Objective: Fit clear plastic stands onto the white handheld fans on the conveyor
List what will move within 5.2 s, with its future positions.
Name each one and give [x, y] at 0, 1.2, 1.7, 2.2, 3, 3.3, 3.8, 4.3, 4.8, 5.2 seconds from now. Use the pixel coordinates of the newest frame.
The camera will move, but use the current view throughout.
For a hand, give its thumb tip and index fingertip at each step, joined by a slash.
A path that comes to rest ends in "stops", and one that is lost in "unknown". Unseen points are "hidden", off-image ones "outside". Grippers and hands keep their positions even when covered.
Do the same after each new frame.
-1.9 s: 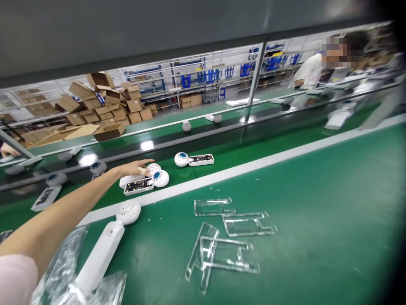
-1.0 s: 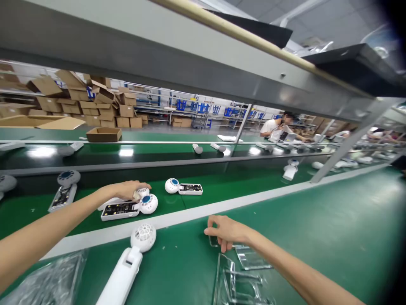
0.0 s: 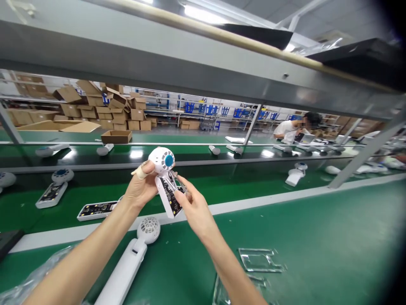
white handheld fan: [166, 180] [171, 171] [166, 182] stops
white handheld fan: [103, 209] [103, 209] [63, 206] [111, 211] [217, 223] [208, 229] [224, 236] [224, 236] [200, 227] [209, 221]
white handheld fan: [190, 186] [190, 186] [134, 192] [182, 197] [191, 263] stops
clear plastic stand: [174, 187] [179, 179] [173, 186] stops
clear plastic stand: [261, 260] [261, 260] [261, 260] [261, 260] [261, 260] [261, 260] [261, 260] [261, 260] [248, 250] [237, 232]
left hand: [157, 162]/[162, 157] [169, 175]/[165, 165] [79, 214]/[85, 197] unknown
right hand: [175, 192]/[177, 175] [194, 172]/[187, 182] [147, 189]/[150, 177] [183, 206]/[186, 208] [208, 218]/[210, 193] [205, 222]/[201, 206] [249, 179]/[240, 188] [266, 180]/[256, 204] [249, 251]/[249, 245] [246, 239]/[241, 230]

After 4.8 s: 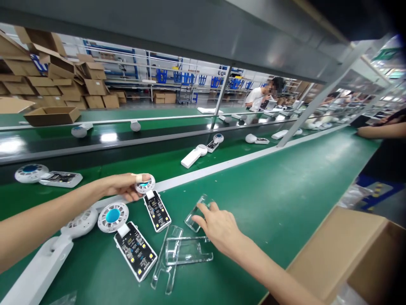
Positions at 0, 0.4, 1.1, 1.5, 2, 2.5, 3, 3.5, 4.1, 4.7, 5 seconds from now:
white handheld fan: [154, 202] [159, 195] [135, 166] [135, 158] [138, 160] [94, 158] [53, 170] stops
white handheld fan: [193, 156] [193, 156] [193, 156] [193, 156] [193, 156] [193, 156] [124, 166] [74, 169] hidden hidden [52, 148]
clear plastic stand: [198, 213] [191, 199] [144, 179] [145, 171] [158, 170] [96, 166] [56, 176] stops
clear plastic stand: [189, 250] [189, 250] [189, 250] [189, 250] [189, 250] [203, 238] [221, 234] [201, 211] [73, 163] [32, 173] [69, 162]
left hand: [153, 177]/[147, 190] [163, 168]/[161, 169] [131, 147]/[135, 153] [136, 148]/[144, 152] [152, 153]/[153, 151] [107, 144]/[98, 149] [159, 165]/[152, 153] [137, 146]/[130, 145] [83, 119]/[102, 124] [105, 145]/[110, 143] [85, 144]/[83, 151]
right hand: [195, 214]/[199, 208] [196, 203]/[194, 197] [138, 189]/[147, 166] [144, 181]/[145, 156] [179, 153]/[167, 168] [192, 245]/[196, 242] [226, 221]/[230, 204] [205, 207]/[204, 197] [111, 169]/[125, 147] [143, 147]/[133, 163] [145, 210]/[140, 207]

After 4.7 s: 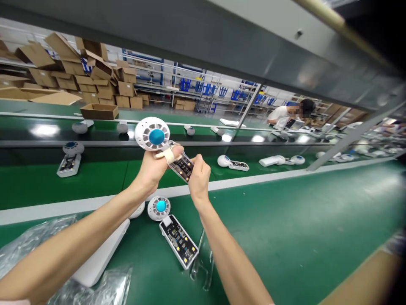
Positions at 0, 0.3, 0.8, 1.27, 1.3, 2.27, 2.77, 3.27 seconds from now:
white handheld fan: [167, 150] [133, 143] [6, 162] stops
white handheld fan: [235, 156] [235, 156] [156, 161] [157, 155] [157, 155] [161, 125] [114, 153] [76, 156]
white handheld fan: [233, 164] [233, 164] [233, 164] [233, 164] [233, 164] [233, 164] [233, 164] [177, 165]
clear plastic stand: [181, 164] [138, 156] [3, 169] stops
clear plastic stand: [203, 261] [203, 261] [200, 221] [197, 188] [192, 183] [140, 160] [102, 165] [87, 167]
left hand: [187, 148]/[180, 146] [145, 142]/[138, 147] [168, 155]/[163, 151] unknown
right hand: [199, 152]/[186, 164] [197, 207]/[187, 204] unknown

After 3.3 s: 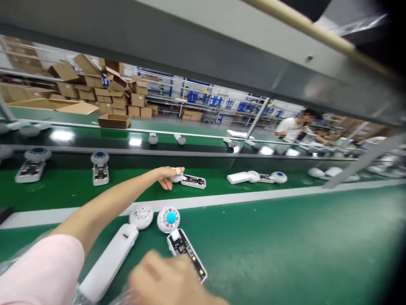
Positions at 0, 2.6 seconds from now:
white handheld fan: [188, 179] [124, 163]

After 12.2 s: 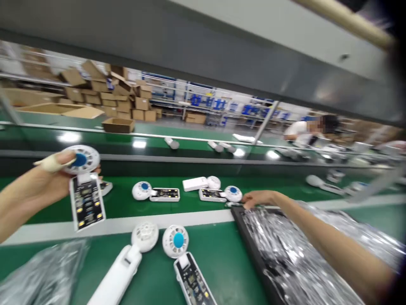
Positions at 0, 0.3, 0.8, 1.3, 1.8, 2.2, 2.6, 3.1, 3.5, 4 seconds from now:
white handheld fan: hidden [39, 195] [43, 213] [5, 198] [82, 159] [64, 166] [64, 166] hidden hidden hidden
white handheld fan: [155, 192] [155, 192] [155, 192] [155, 192] [155, 192] [90, 197] [120, 176] [165, 175] [205, 166] [197, 188]
white handheld fan: [202, 183] [202, 183] [202, 183] [202, 183] [153, 184] [148, 185] [159, 184] [203, 224] [212, 230] [212, 230]
white handheld fan: [221, 195] [221, 195] [221, 195] [221, 195] [221, 195] [165, 198] [179, 204] [227, 276] stops
clear plastic stand: [236, 204] [228, 194] [33, 235] outside [89, 169] [69, 173] [69, 173] hidden hidden hidden
right hand: [239, 207]/[243, 208] [237, 199]/[235, 196] [98, 222]/[110, 188] [95, 202]/[102, 176] [137, 193]/[142, 176] [152, 206]/[145, 178] [160, 206]/[158, 178] [202, 241]/[200, 203] [222, 197]/[222, 189] [255, 234]/[260, 229]

